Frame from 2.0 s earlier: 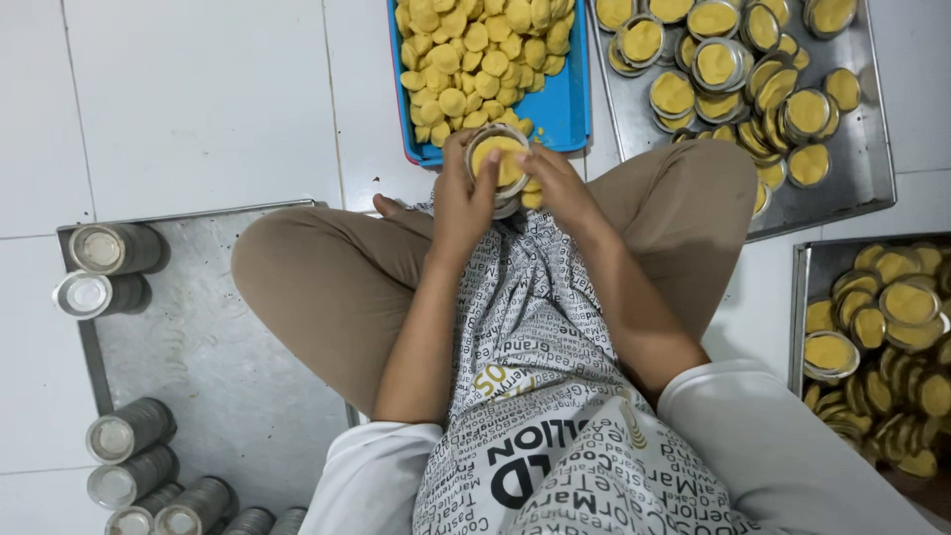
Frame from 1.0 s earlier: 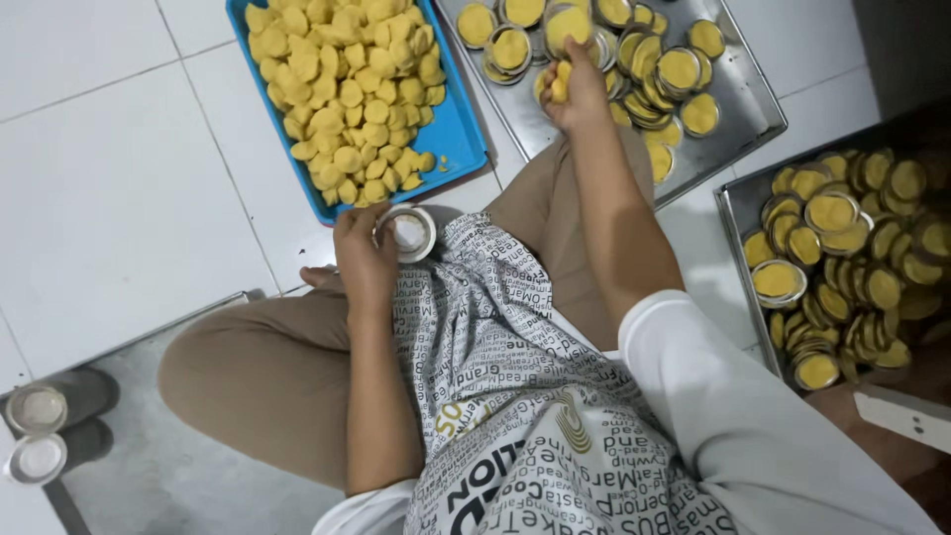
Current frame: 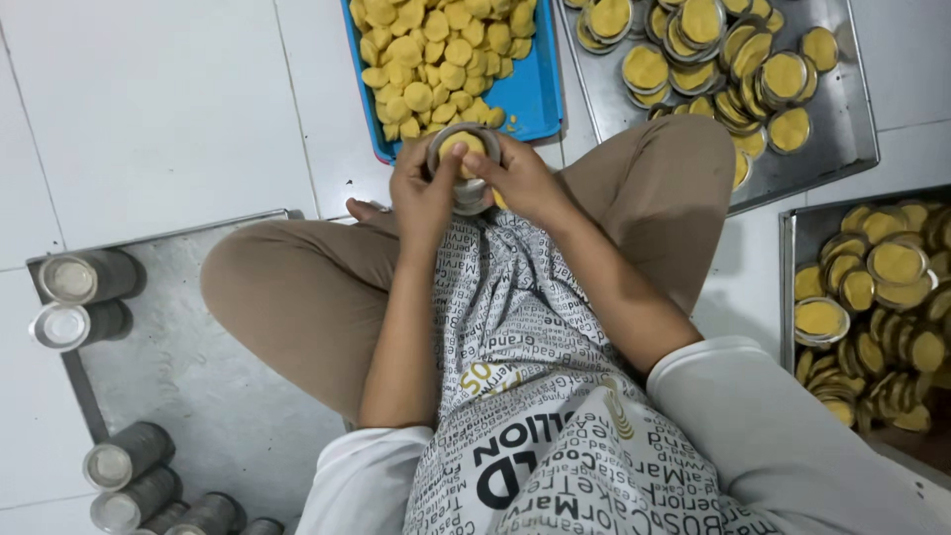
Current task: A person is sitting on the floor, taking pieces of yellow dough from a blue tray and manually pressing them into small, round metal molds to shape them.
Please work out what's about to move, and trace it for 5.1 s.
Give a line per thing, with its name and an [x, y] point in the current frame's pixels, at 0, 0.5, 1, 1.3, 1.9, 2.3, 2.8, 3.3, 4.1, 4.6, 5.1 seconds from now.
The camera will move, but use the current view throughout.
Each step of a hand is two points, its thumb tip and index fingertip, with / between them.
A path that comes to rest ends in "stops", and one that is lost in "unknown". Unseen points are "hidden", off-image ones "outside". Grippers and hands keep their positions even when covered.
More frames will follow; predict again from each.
round metal mold: [462, 156] [483, 165] [485, 161] [478, 160] [487, 161] [489, 167] [485, 169] [586, 70] hidden hidden hidden
round metal mold: hidden hidden hidden hidden hidden hidden hidden [460, 161] [462, 136] [468, 152] [485, 157]
left hand: [460, 143]/[450, 135] [462, 139]/[474, 119] [461, 146]/[460, 117] [455, 140]/[447, 134] [470, 158]/[459, 146] [464, 154]/[453, 155] [478, 163]/[473, 149] [445, 146]/[428, 112] [466, 137]/[450, 126] [458, 144]/[449, 132] [469, 140]/[471, 115]
right hand: [457, 154]/[462, 150] [471, 134]/[471, 141] [492, 136]/[482, 154] [479, 139]/[476, 154] [481, 143]/[491, 149] [482, 139]/[499, 158] [482, 143]/[493, 146] [608, 64]/[611, 74] [470, 145]/[494, 112] [487, 146]/[476, 139] [496, 136]/[497, 151]

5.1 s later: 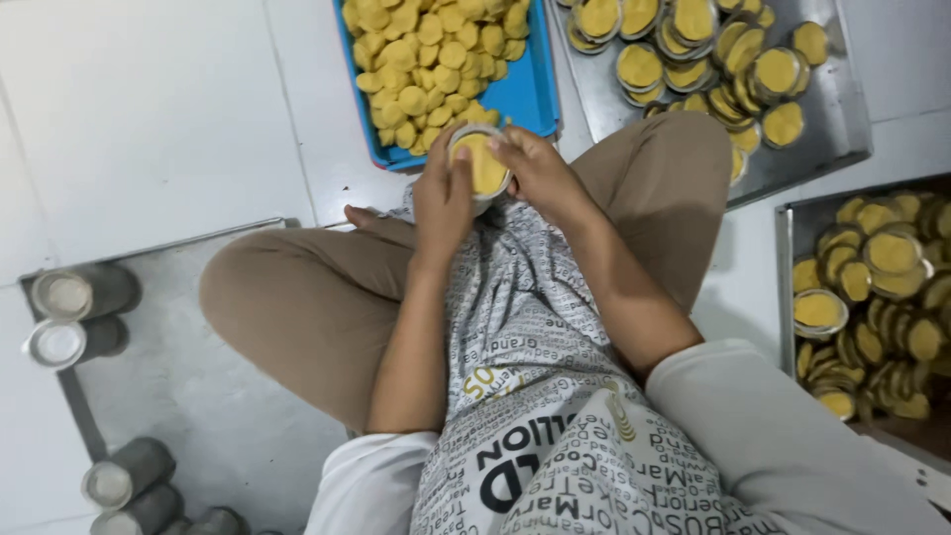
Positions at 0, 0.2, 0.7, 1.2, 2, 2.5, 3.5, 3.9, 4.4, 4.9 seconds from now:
round metal mold: [478, 162] [531, 91] [571, 71] [610, 51] [610, 51] [610, 51] [610, 51] [610, 51] [610, 51] hidden
round metal mold: hidden [469, 188] [469, 188] [462, 189] [451, 158] [432, 143] [447, 184] [463, 185] [524, 120] [624, 44]
handful of yellow dough pieces: hidden hidden hidden [462, 125] [491, 112] [460, 142] [476, 217] [492, 209] [554, 159] [562, 98]
left hand: [462, 146]/[462, 120] [441, 145]/[455, 127] [446, 179]/[452, 157] [441, 173]/[438, 171] [430, 163]/[430, 160] [434, 145]/[422, 141] [432, 162]/[446, 144] [452, 169]/[456, 137] [458, 166]/[457, 131] [436, 168]/[432, 165]
right hand: [488, 140]/[489, 155] [554, 79]/[559, 109] [512, 88]/[522, 85] [443, 132]/[475, 122] [487, 100]/[501, 80] [443, 164]/[459, 128] [453, 163]/[452, 187] [466, 154]/[459, 165] [536, 106]/[537, 128] [566, 88]/[572, 80]

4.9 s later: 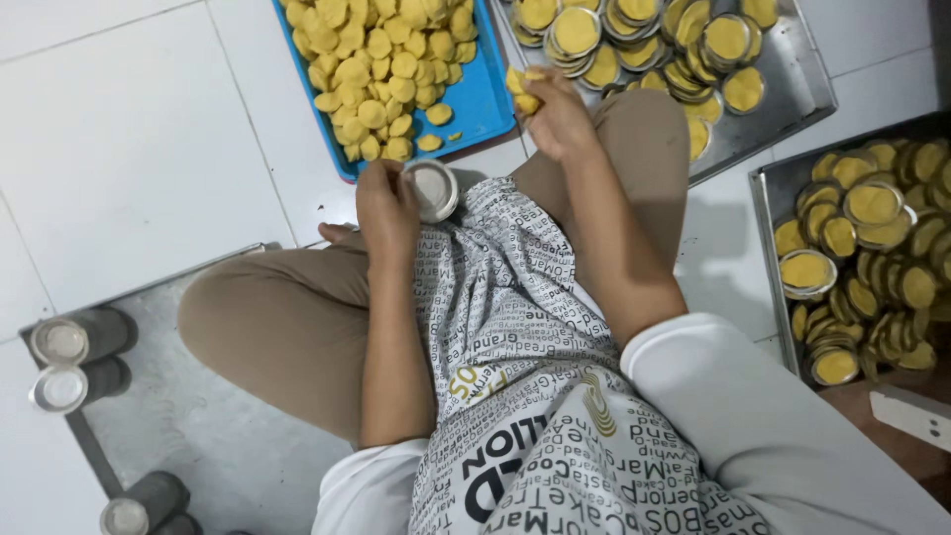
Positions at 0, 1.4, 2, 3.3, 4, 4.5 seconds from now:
round metal mold: [428, 190] [429, 165] [437, 162] [572, 19] stops
round metal mold: hidden hidden hidden [414, 155] [442, 167] [516, 67]
left hand: [402, 173]/[398, 171] [406, 148]/[412, 125] [420, 157]/[415, 132] [404, 155]/[394, 160] [425, 151]/[409, 110] [414, 153]/[416, 128]
right hand: [525, 81]/[531, 72] [418, 135]/[418, 158] [442, 140]/[430, 147] [417, 174]/[407, 144] [434, 145]/[431, 151] [531, 56]/[520, 68]

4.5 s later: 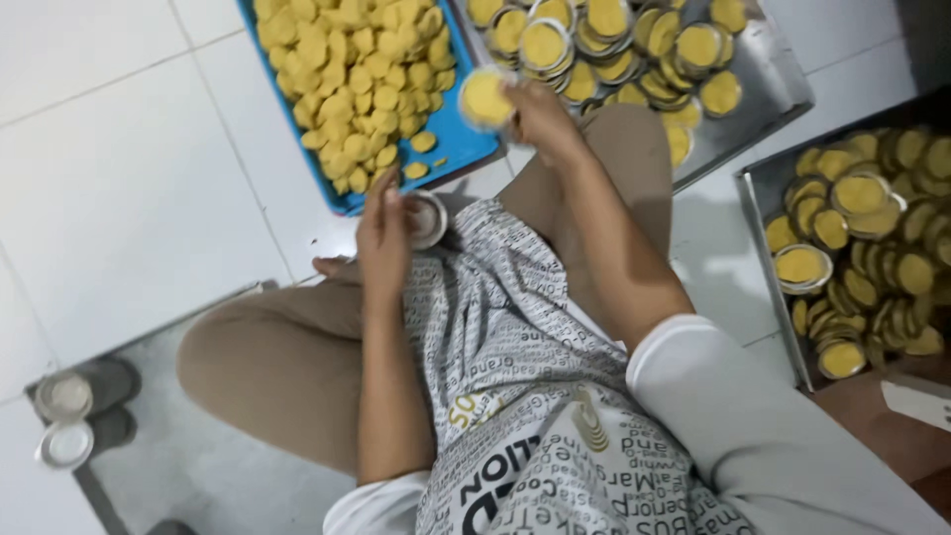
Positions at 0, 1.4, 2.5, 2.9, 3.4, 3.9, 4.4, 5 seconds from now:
round metal mold: [489, 97] [536, 45] [536, 45] [536, 45] [536, 45] hidden hidden hidden
round metal mold: [421, 218] [415, 216] [399, 189] [412, 196] [417, 205] [545, 28] hidden hidden
handful of yellow dough pieces: hidden [429, 156] hidden hidden hidden [540, 82] [464, 142] [427, 188]
left hand: [393, 193]/[394, 166] [389, 206]/[388, 200] [402, 188]/[374, 170] [396, 189]/[397, 175] [410, 194]/[398, 168] [398, 212]/[396, 187] [382, 201]/[382, 208] [389, 198]/[380, 201]
right hand: [502, 85]/[493, 96] [424, 146]/[419, 125] [403, 176]/[400, 201] [403, 162]/[400, 184] [420, 187]/[415, 190] [536, 38]/[540, 46] [458, 143]/[466, 129] [419, 193]/[428, 173]

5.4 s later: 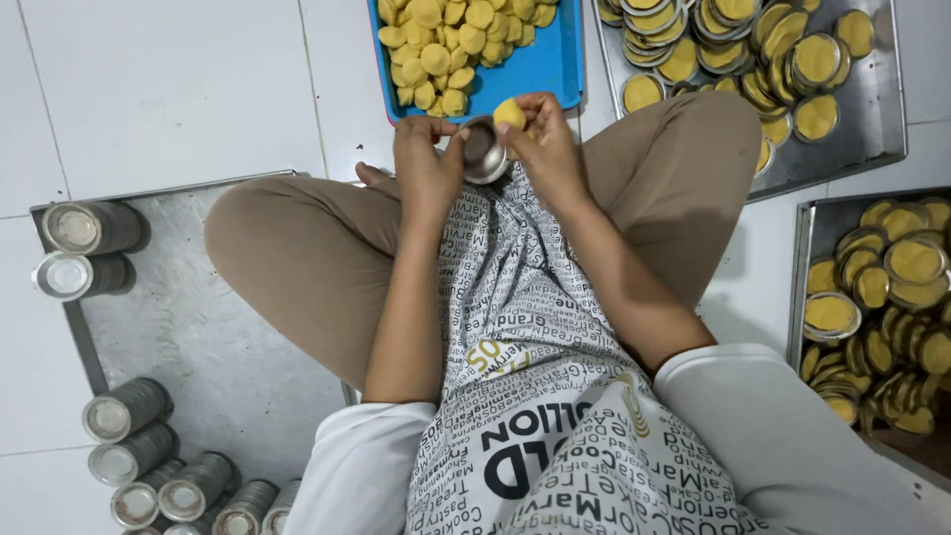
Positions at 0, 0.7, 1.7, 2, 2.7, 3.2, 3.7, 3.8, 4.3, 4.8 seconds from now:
round metal mold: [477, 146] [494, 132] outside [675, 13] stops
round metal mold: hidden hidden [484, 160] [484, 160] [484, 158] [484, 157] [472, 111] [465, 112] [484, 131] [501, 143]
handful of yellow dough pieces: [510, 116] [524, 173] [638, 60] [600, 72] hidden hidden hidden hidden hidden hidden
handful of yellow dough pieces: hidden hidden hidden hidden [493, 38] [533, 63] [499, 149] [514, 123] [517, 164] [535, 181]
left hand: [460, 130]/[449, 131] [498, 133]/[491, 94] [487, 129]/[485, 106] [461, 151]/[468, 125] [465, 146]/[455, 142] [468, 142]/[458, 148] [465, 101]/[454, 105] [461, 108]/[451, 105] [487, 119]/[478, 95] [497, 126]/[505, 98]
right hand: [503, 126]/[515, 106] [506, 121]/[486, 120] [657, 8]/[660, 21] [598, 42]/[606, 38] [491, 61]/[491, 35] [521, 52]/[521, 52] [476, 127]/[479, 129] [468, 142]/[504, 130] [506, 105]/[482, 123] [511, 131]/[509, 132]

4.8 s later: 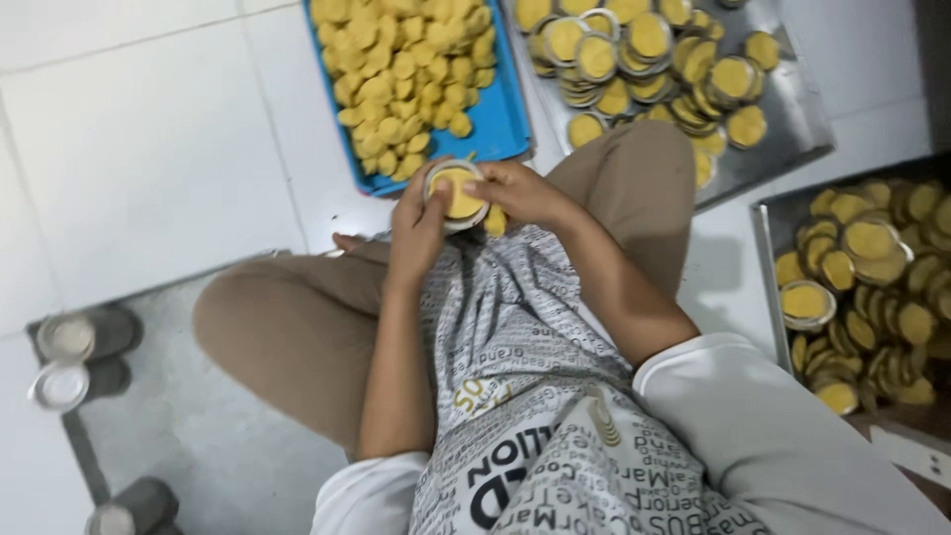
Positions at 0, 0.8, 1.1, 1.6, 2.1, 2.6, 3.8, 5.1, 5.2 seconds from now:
round metal mold: [456, 193] [595, 34] [595, 34] [595, 34] [595, 34] [595, 34] hidden hidden hidden
round metal mold: hidden [440, 202] [433, 170] [438, 188] [441, 182] [494, 174] [597, 33] stops
round metal mold: hidden hidden hidden hidden hidden hidden [429, 173] [510, 116] [554, 53]
handful of yellow dough pieces: [495, 221] [527, 122] [453, 170] [476, 213] hidden hidden hidden [546, 153] [566, 107]
left hand: [445, 180]/[448, 156] [416, 186]/[410, 189] [424, 170]/[416, 179] [421, 165]/[425, 166] [417, 166]/[422, 146] [459, 185]/[467, 172] [436, 173]/[420, 162] [444, 175]/[441, 151] [445, 185]/[444, 167]
right hand: [465, 181]/[463, 182] [523, 123]/[537, 107] [440, 185]/[444, 156] [437, 172]/[439, 177] [438, 179]/[441, 179] [505, 135]/[494, 154] [439, 180]/[438, 155] [525, 102]/[524, 115] [564, 59]/[566, 69]

